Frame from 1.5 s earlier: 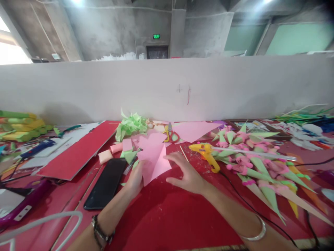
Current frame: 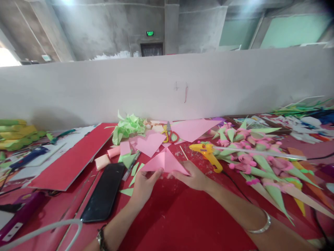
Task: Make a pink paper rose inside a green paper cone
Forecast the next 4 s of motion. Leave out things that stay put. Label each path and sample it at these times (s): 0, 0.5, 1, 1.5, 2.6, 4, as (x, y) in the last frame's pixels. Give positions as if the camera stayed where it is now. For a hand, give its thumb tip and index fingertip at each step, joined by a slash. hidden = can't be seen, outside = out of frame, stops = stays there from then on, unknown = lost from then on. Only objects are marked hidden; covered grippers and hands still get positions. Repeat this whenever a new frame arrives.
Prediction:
folded pink paper: (165, 162) (165, 164) (169, 165) (169, 171) (162, 167) (162, 172)
left hand: (162, 169)/(162, 174) (165, 171)/(164, 183) (167, 172)/(166, 175) (172, 183)/(171, 177) (166, 173)/(166, 179) (165, 171)/(169, 185)
right hand: (172, 172)/(167, 178) (171, 171)/(171, 181) (169, 172)/(172, 183) (168, 180)/(170, 189) (170, 168)/(167, 176) (170, 166)/(167, 167)

